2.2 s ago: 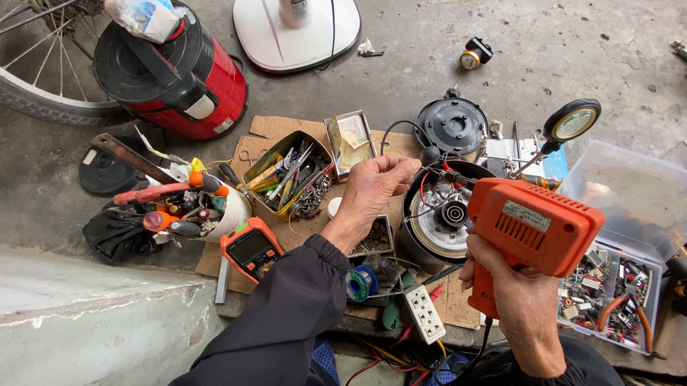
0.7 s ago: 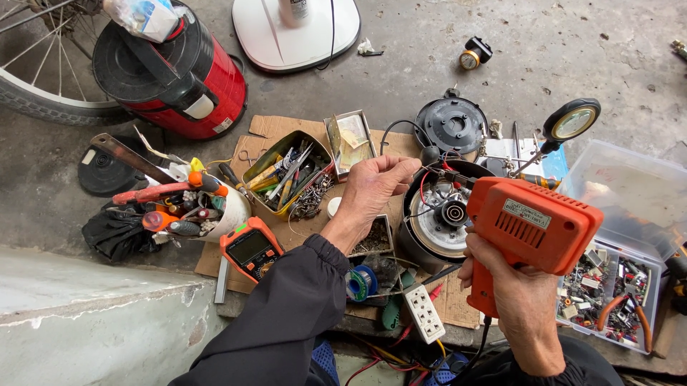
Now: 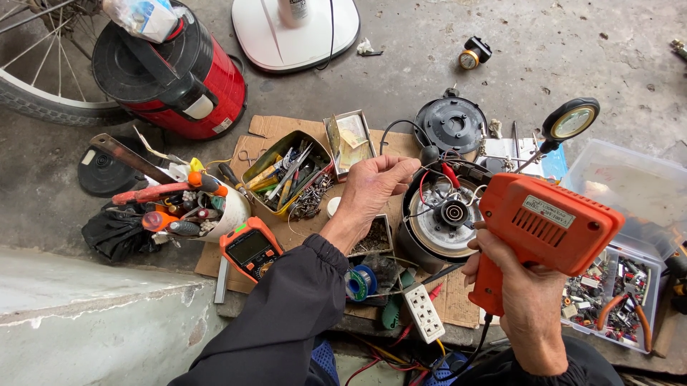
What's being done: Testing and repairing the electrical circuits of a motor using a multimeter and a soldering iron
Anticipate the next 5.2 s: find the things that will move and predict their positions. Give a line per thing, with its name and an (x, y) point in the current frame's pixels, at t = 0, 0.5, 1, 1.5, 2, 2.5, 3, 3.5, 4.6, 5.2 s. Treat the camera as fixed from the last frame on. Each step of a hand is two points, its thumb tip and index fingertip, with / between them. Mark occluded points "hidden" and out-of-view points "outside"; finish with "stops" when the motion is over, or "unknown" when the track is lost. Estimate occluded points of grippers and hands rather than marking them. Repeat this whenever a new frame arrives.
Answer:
orange soldering gun: (542, 228) (543, 227) (542, 228) (543, 229) (539, 230) (525, 231) stops
thin black motor wire: (427, 169) (428, 168) (428, 168) (429, 168) (429, 168) (434, 174) (432, 176) (429, 176) (430, 183) (430, 182)
left hand: (414, 166)/(416, 171) (414, 166)/(416, 170) (415, 166)/(417, 171) (415, 166)/(417, 172) (414, 167)/(417, 173) (420, 172)/(421, 177) (417, 174)/(418, 180) (415, 175)/(416, 179) (417, 182)/(417, 185) (417, 182)/(415, 186)
right hand: (486, 238)/(489, 221) (487, 238)/(490, 220) (488, 238)/(493, 220) (488, 238)/(492, 222) (487, 240)/(489, 231) (484, 243)/(496, 223) (481, 239)/(501, 218) (481, 240)/(516, 209) (480, 246)/(505, 222) (480, 246)/(506, 220)

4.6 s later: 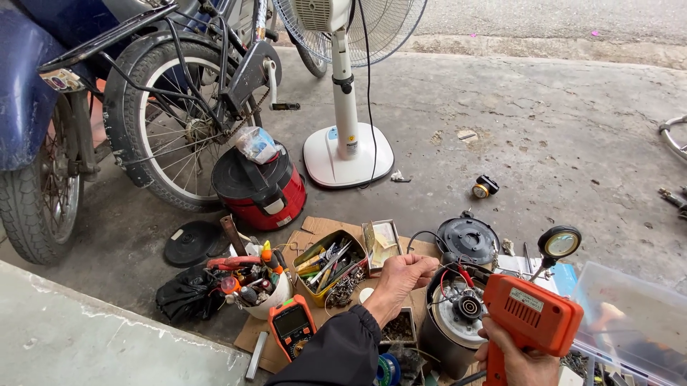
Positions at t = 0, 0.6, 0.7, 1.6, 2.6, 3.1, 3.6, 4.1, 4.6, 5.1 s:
orange soldering gun: (526, 317) (525, 317) (524, 317) (526, 311) (529, 310) (530, 311) (532, 310) (535, 309) (542, 312) (539, 318)
thin black motor wire: (444, 266) (445, 265) (445, 266) (445, 260) (444, 258) (443, 256) (445, 259) (443, 259) (430, 284) (423, 284)
left hand: (434, 264)/(434, 267) (434, 264)/(433, 268) (434, 264)/(433, 268) (433, 257)/(435, 260) (430, 252)/(433, 256) (430, 252)/(432, 257) (433, 259)/(440, 256) (426, 248)/(438, 257) (413, 257)/(415, 249) (420, 292)/(412, 279)
right hand: (490, 325)/(510, 306) (490, 326)/(512, 306) (489, 325)/(511, 307) (490, 319)/(496, 306) (492, 319)/(500, 302) (495, 319)/(501, 302) (497, 318)/(502, 304) (498, 317)/(504, 300) (503, 316)/(506, 314) (500, 320)/(500, 323)

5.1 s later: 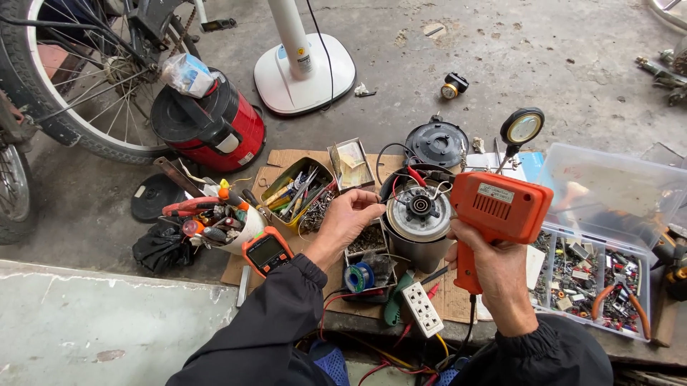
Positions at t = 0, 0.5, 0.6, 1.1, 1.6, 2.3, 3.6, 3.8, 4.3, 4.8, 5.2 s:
orange soldering gun: (495, 211) (482, 211) (474, 210) (460, 202) stops
thin black motor wire: (388, 202) (390, 179) stops
left hand: (385, 210)/(378, 199) (380, 183)/(378, 183) (378, 180)/(378, 183) (373, 184)/(376, 182) (373, 180)/(375, 181) (376, 182)/(378, 181) stops
right hand: (458, 220)/(459, 223) (445, 222)/(446, 219) (437, 218)/(437, 223) (425, 217)/(450, 171) (421, 216)/(426, 197) (422, 220)/(428, 201) stops

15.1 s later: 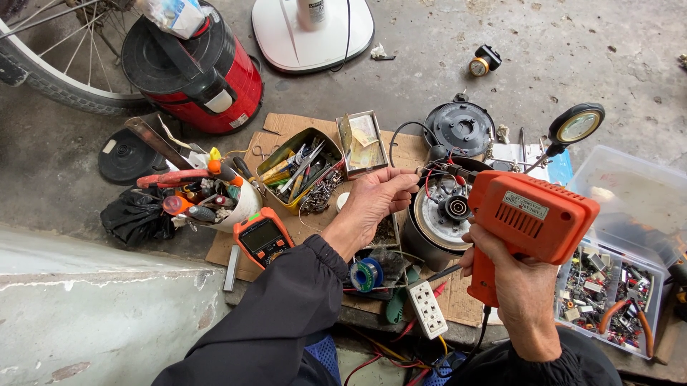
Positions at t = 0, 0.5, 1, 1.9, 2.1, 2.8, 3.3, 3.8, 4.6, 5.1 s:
orange soldering gun: (526, 222) (526, 221) (551, 223) (637, 312) (589, 290) (591, 297) (567, 300) stops
red test lead: (368, 361) (368, 361) (368, 361) (368, 361) (368, 361) (368, 361) outside outside (338, 368) (379, 383)
left hand: (412, 180)/(416, 177) (412, 176)/(415, 177) (395, 168)/(406, 175) (355, 170)/(351, 171) (339, 220)/(338, 206) (358, 349)/(360, 336) (328, 355)/(334, 346) (350, 358)/(343, 346) (376, 359)/(372, 343) (363, 342)/(363, 342)
right hand: (479, 234)/(486, 215) (479, 233)/(486, 212) (499, 232)/(502, 212) (651, 298)/(613, 300) (590, 284)/(567, 283) (565, 305)/(568, 304) (386, 354)/(388, 367) (367, 359)/(369, 343) (371, 355)/(372, 343) (427, 385)/(418, 381)

